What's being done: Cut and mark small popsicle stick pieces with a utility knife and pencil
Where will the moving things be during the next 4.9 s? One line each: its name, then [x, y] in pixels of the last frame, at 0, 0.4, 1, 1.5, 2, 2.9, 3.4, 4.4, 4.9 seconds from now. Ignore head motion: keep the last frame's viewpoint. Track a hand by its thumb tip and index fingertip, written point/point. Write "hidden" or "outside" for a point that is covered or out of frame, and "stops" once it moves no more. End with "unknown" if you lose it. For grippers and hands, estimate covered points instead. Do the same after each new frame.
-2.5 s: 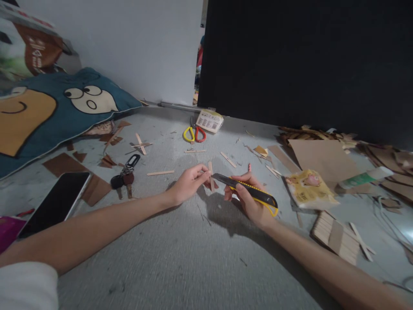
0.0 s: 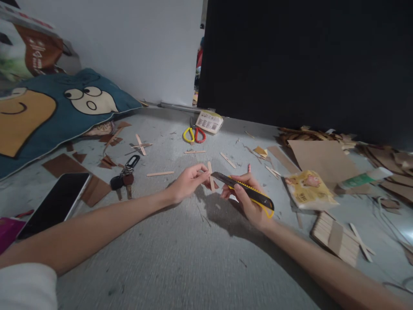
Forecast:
yellow and black utility knife: [246, 191] [249, 186] [241, 205] [239, 206] [236, 207] stops
left hand: [216, 171]/[209, 179] [216, 171]/[209, 178] [216, 183]/[210, 175] [214, 183]/[212, 174] stops
right hand: [236, 184]/[233, 182] [239, 179]/[236, 178] [228, 196]/[228, 189] [226, 196]/[225, 190] [225, 198]/[222, 190] [224, 198]/[222, 190] [223, 198]/[222, 191] [221, 201]/[219, 194] [220, 199]/[223, 195]

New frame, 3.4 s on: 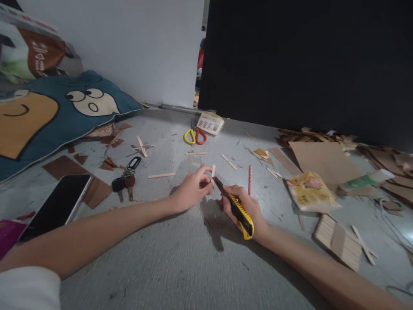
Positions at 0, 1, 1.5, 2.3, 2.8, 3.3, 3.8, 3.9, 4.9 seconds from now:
yellow and black utility knife: [236, 208] [234, 211] [236, 210] [243, 211] [236, 211] [239, 212] [243, 205] stops
left hand: [214, 184]/[214, 176] [213, 184]/[213, 178] [213, 185]/[213, 175] [216, 187]/[220, 178] [216, 185]/[217, 175] [215, 185]/[217, 181] [214, 186]/[218, 186] stops
right hand: [225, 200]/[223, 193] [223, 203]/[221, 196] [222, 201]/[225, 197] [221, 203]/[232, 200] [223, 200]/[225, 200] [222, 200]/[227, 200] [225, 195]/[233, 196] stops

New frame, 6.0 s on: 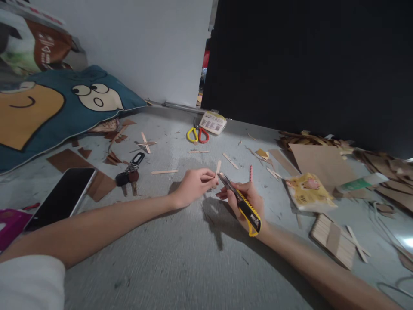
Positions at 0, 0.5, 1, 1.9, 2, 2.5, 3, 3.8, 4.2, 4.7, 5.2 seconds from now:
yellow and black utility knife: [243, 203] [243, 204] [235, 208] [235, 205] [235, 205] [231, 204] [233, 207] [230, 207] [235, 206] [236, 215] [240, 209]
left hand: [218, 181]/[217, 182] [216, 181]/[217, 184] [214, 182]/[216, 183] [218, 177]/[215, 188] [218, 178]/[215, 189] [220, 177]/[214, 189] [216, 179]/[214, 191] [214, 179]/[213, 191] [218, 177]/[216, 189] [221, 172]/[216, 184] [223, 177]/[218, 188]
right hand: [226, 195]/[231, 191] [225, 195]/[231, 190] [222, 198]/[223, 192] [222, 197]/[225, 191] [222, 196]/[225, 191] [220, 197]/[221, 195] [220, 197]/[223, 195] [220, 200]/[219, 196] [223, 196]/[224, 191] [225, 205]/[226, 198] [225, 198]/[229, 191]

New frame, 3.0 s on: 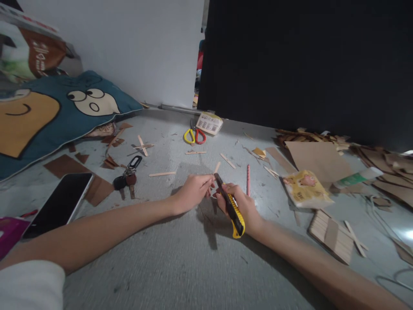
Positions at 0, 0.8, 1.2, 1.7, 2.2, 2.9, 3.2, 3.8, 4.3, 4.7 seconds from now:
yellow and black utility knife: [230, 207] [228, 207] [233, 206] [234, 214] [237, 209] [238, 209] [239, 208] [246, 191] stops
flat wooden popsicle stick: [215, 174] [214, 173] [216, 172] [212, 171] [215, 173] [216, 173] [213, 171] [218, 177] [219, 182] [219, 181]
left hand: [213, 179]/[212, 191] [212, 180]/[211, 192] [216, 177]/[214, 190] [218, 173]/[214, 185] [220, 178]/[215, 189] [221, 179]/[217, 190] [218, 176]/[217, 183] [216, 176]/[213, 186] stops
right hand: [218, 198]/[220, 195] [217, 200]/[216, 197] [221, 196]/[221, 191] [223, 206]/[223, 198] [223, 198]/[226, 191] [223, 198]/[227, 192] [224, 198]/[229, 190] [231, 180]/[231, 180] [228, 180]/[229, 185] [231, 179]/[231, 184]

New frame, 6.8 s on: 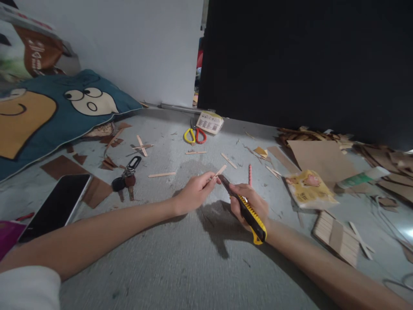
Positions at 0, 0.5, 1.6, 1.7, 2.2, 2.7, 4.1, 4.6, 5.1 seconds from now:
yellow and black utility knife: [246, 210] [244, 210] [248, 201] [249, 201] [248, 200] [251, 204] [255, 210] [238, 207] [236, 206]
flat wooden popsicle stick: [216, 175] [216, 175] [215, 173] [215, 174] [216, 173] [214, 172] [216, 176] [222, 187] [221, 187]
left hand: [218, 179]/[219, 186] [217, 180]/[218, 187] [215, 171]/[213, 186] [215, 172]/[213, 186] [215, 173]/[212, 187] [219, 175]/[217, 183] [219, 181]/[220, 187] [222, 190]/[222, 199] [220, 193]/[224, 197]
right hand: [232, 197]/[228, 189] [230, 197]/[225, 190] [233, 193]/[231, 185] [233, 193]/[231, 185] [234, 193]/[233, 184] [235, 196]/[235, 185] [239, 201]/[237, 189] [229, 187]/[224, 184] [227, 187]/[224, 189]

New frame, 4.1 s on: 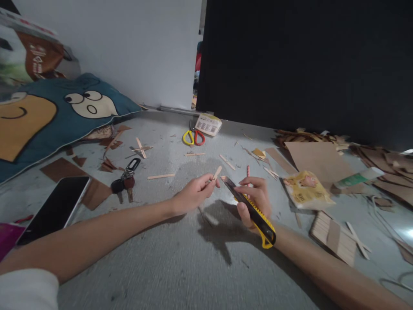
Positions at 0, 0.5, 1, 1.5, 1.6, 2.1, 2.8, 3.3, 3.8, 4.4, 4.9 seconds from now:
yellow and black utility knife: [251, 210] [236, 208] [233, 207] [233, 206] [233, 209] [221, 199] [214, 198] stops
flat wooden popsicle stick: [214, 177] [220, 188] [220, 188] [220, 187] [214, 177] [197, 162] [197, 159] [203, 161] [205, 164] stops
thin wooden stick sliver: [227, 162] [227, 162] [227, 162] [227, 162] [227, 162] [227, 162] [223, 159] [209, 167] stops
left hand: [218, 183]/[218, 189] [220, 192]/[221, 200] [219, 194]/[223, 198] [219, 190]/[219, 199] [217, 182]/[216, 190] [203, 164]/[200, 173] [200, 162]/[203, 159] [203, 166]/[207, 167] [201, 168]/[208, 171] [202, 173]/[207, 175] [203, 176]/[207, 176]
right hand: [237, 202]/[235, 190] [227, 188]/[222, 186] [226, 188]/[223, 190] [226, 188]/[224, 192] [225, 189]/[224, 194] [238, 203]/[212, 198] [219, 155]/[218, 160] [210, 167]/[208, 172] [208, 169]/[208, 180] [208, 171]/[208, 182] [207, 172]/[208, 183]

